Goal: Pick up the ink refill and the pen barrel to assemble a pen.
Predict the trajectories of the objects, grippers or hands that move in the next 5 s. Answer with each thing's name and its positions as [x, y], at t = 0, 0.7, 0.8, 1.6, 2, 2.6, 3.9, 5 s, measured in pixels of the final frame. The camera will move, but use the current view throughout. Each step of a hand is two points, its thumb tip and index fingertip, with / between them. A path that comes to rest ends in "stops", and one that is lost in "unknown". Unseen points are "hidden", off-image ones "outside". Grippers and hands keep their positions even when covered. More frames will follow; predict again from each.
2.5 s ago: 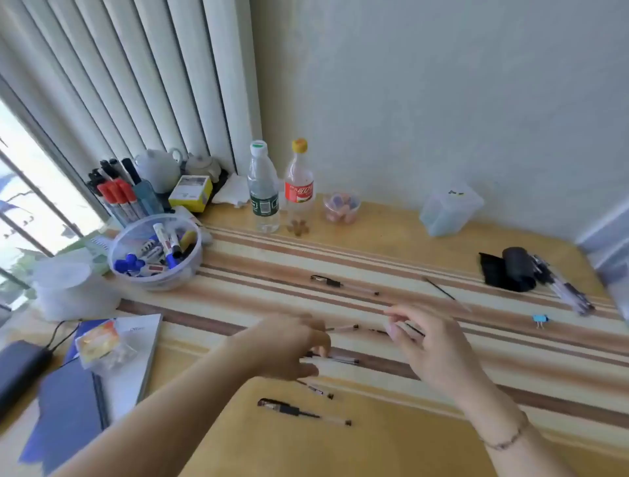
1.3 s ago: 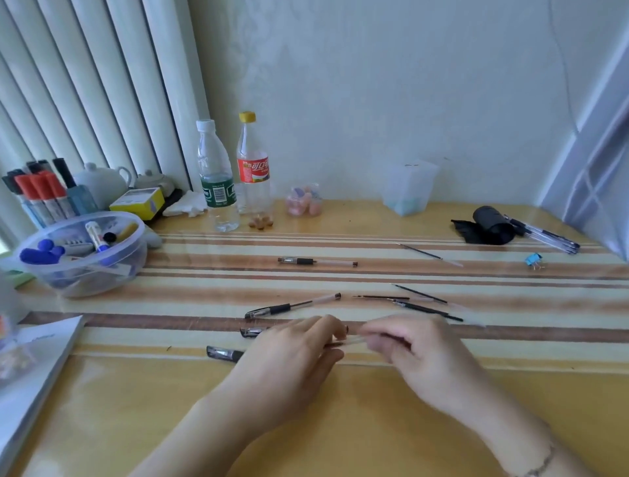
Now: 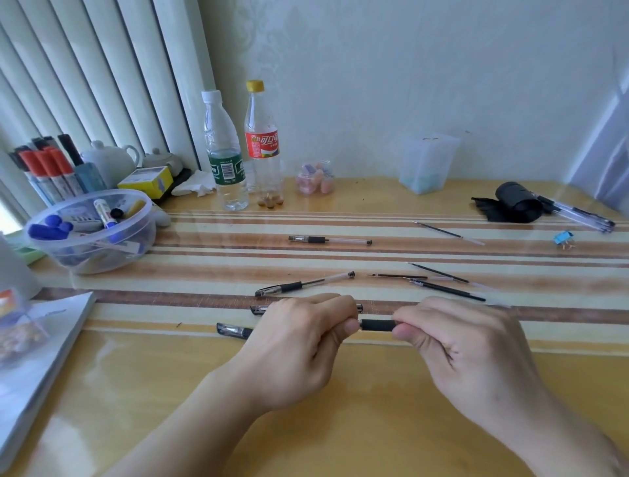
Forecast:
clear gel pen with black grip: [385, 326] [385, 333] [382, 327] [400, 321] [394, 339] [458, 303] [460, 288] [449, 293]
black ink refill: hidden hidden hidden hidden hidden [370, 381] [372, 361] [372, 361]
black ink refill: [454, 291] [454, 291] [454, 291] [454, 291] [454, 291] [454, 291] [436, 298] [372, 295]
left hand: [354, 313]/[336, 333] [361, 311]/[338, 334] [357, 304]/[331, 334] [323, 312]/[317, 324] [368, 342]/[357, 332] [335, 369]/[329, 362] [347, 307]/[344, 293] [312, 294]/[315, 301]
right hand: [400, 321]/[395, 323] [396, 326]/[403, 357] [386, 328]/[389, 339] [399, 324]/[393, 322] [384, 347]/[386, 338] [444, 329]/[448, 320] [457, 293]/[454, 288] [445, 289]/[437, 301]

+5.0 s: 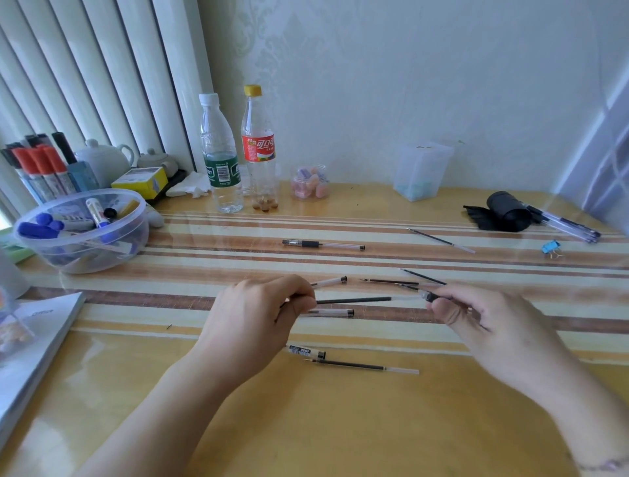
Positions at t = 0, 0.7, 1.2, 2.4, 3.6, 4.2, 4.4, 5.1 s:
clear gel pen with black grip: [437, 299] [434, 304] [439, 315] [429, 322] [387, 330] [381, 329] stops
black ink refill: [364, 300] [359, 300] [356, 311] [426, 315] [394, 334] [393, 334] hidden hidden
left hand: [304, 298]/[307, 305] [301, 297]/[302, 304] [300, 304]/[299, 313] [344, 298]/[325, 296] [363, 326]/[345, 311] [365, 327]/[340, 318] [365, 328]/[338, 316] [354, 322]/[343, 335]
right hand: [434, 295]/[427, 307] [435, 307]/[419, 310] [425, 316]/[417, 317] [419, 287]/[399, 287] [369, 341]/[368, 324] [368, 347]/[381, 332] [377, 337]/[374, 326] [383, 332]/[383, 331]

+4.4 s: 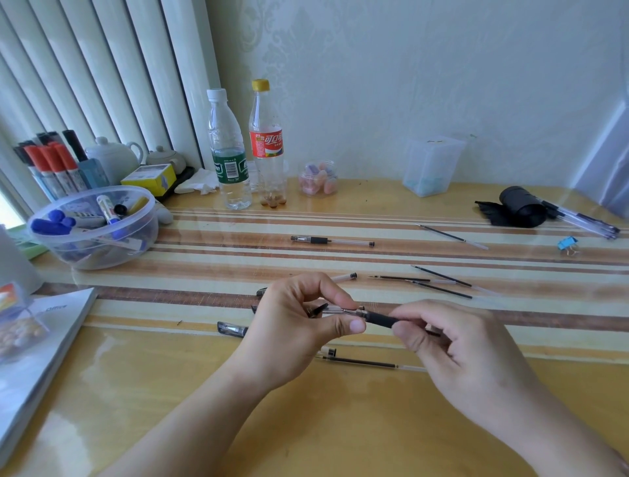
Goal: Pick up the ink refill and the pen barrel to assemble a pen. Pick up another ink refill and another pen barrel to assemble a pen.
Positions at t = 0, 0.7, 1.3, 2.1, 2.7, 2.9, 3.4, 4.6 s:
clear gel pen with black grip: [393, 323] [391, 327] [413, 309] [384, 327] [275, 314] [237, 391] [217, 385] [217, 385]
labeled gel pen with black grip: [236, 329] [236, 329] [236, 329] [236, 329] [236, 329] [236, 329] [236, 329] [372, 318]
black ink refill: [370, 363] [370, 363] [370, 363] [370, 363] [370, 363] [370, 374] [425, 450] [453, 424]
left hand: [378, 325]/[350, 312] [366, 319]/[355, 332] [302, 298]/[326, 284] [356, 322]/[370, 316] [262, 304]/[267, 300] [224, 365]/[235, 356] [274, 334]/[284, 319] [369, 331]/[356, 310]
right hand: [390, 334]/[386, 323] [396, 329]/[396, 329] [414, 314]/[406, 319] [395, 330]/[389, 333] [371, 376]/[381, 354] [374, 368]/[390, 366] [436, 418]/[445, 414] [396, 314]/[386, 324]

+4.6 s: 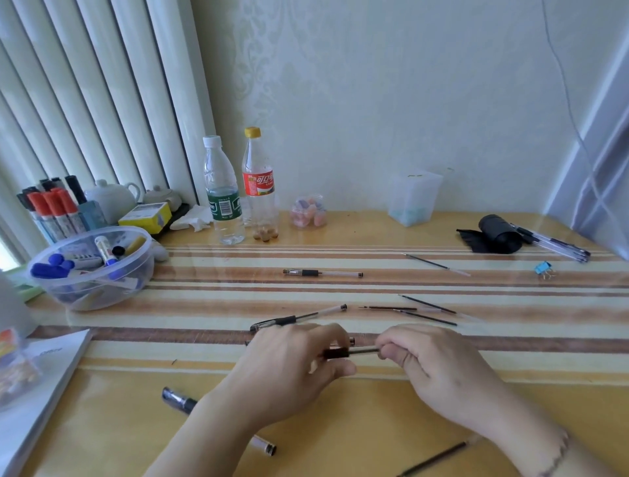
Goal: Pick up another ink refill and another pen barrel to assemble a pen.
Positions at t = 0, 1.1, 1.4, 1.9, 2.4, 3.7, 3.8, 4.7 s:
labeled gel pen with black grip: [359, 350] [378, 342] [377, 340] [399, 317] [411, 317] [404, 315] [404, 318] [426, 307]
black ink refill: hidden hidden hidden [341, 318] [352, 338] [344, 354] stops
black ink refill: [436, 320] [436, 320] [436, 320] hidden hidden [374, 343] [371, 345] [353, 311]
left hand: [357, 363]/[345, 342] [327, 320]/[310, 348] [325, 319]/[313, 348] [300, 311]/[301, 329] [309, 320]/[308, 336] [350, 341]/[350, 341] [351, 349]/[351, 346] [311, 324]/[314, 316]
right hand: [384, 345]/[375, 355] [372, 359]/[382, 331] [379, 349]/[386, 345] [420, 318]/[413, 324] [382, 348]/[421, 350] [404, 340]/[428, 352] [396, 344]/[414, 354] [433, 305]/[469, 344]

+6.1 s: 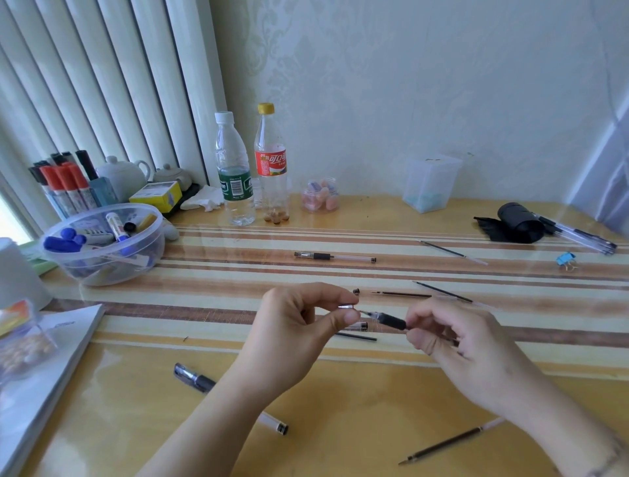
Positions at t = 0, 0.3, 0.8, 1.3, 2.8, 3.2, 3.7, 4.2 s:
labeled gel pen with black grip: [405, 326] [406, 326] [405, 340] [401, 350] [407, 339] [399, 347] [290, 353] [233, 355]
black ink refill: [359, 337] [359, 337] [359, 337] [359, 337] [359, 337] [359, 337] [359, 337] [382, 343]
left hand: [354, 310]/[355, 303] [361, 317]/[361, 312] [369, 339]/[369, 331] [370, 342]/[369, 338] [358, 347]/[357, 256] [355, 347]/[375, 280] [267, 328]/[284, 329] [265, 330]/[276, 324]
right hand: [410, 338]/[406, 333] [408, 334]/[406, 330] [399, 348]/[403, 343] [406, 338]/[421, 366] [399, 350]/[405, 340] [391, 356]/[394, 349] [394, 334]/[392, 316] [395, 333]/[402, 341]

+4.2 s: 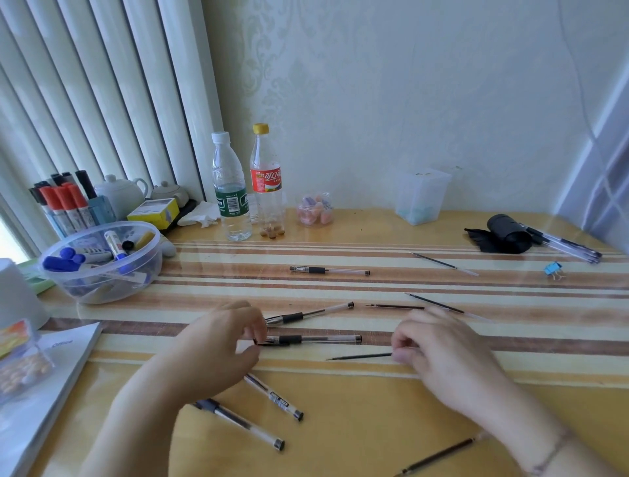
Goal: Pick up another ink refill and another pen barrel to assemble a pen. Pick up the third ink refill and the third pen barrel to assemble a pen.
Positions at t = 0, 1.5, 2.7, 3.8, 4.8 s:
clear gel pen with black grip: [308, 339] [368, 353] [376, 335] [448, 302] [421, 301]
black ink refill: [371, 356] [439, 396] stops
black ink refill: hidden hidden hidden [325, 301] [378, 347]
left hand: [261, 345]/[272, 339] [354, 350]/[351, 353] [332, 311]/[316, 346] [286, 290]/[286, 308] [311, 310]/[308, 318]
right hand: [388, 345]/[395, 353] [392, 354]/[376, 354] [399, 337]/[394, 342] [428, 325]/[439, 318] [407, 313]/[408, 296]

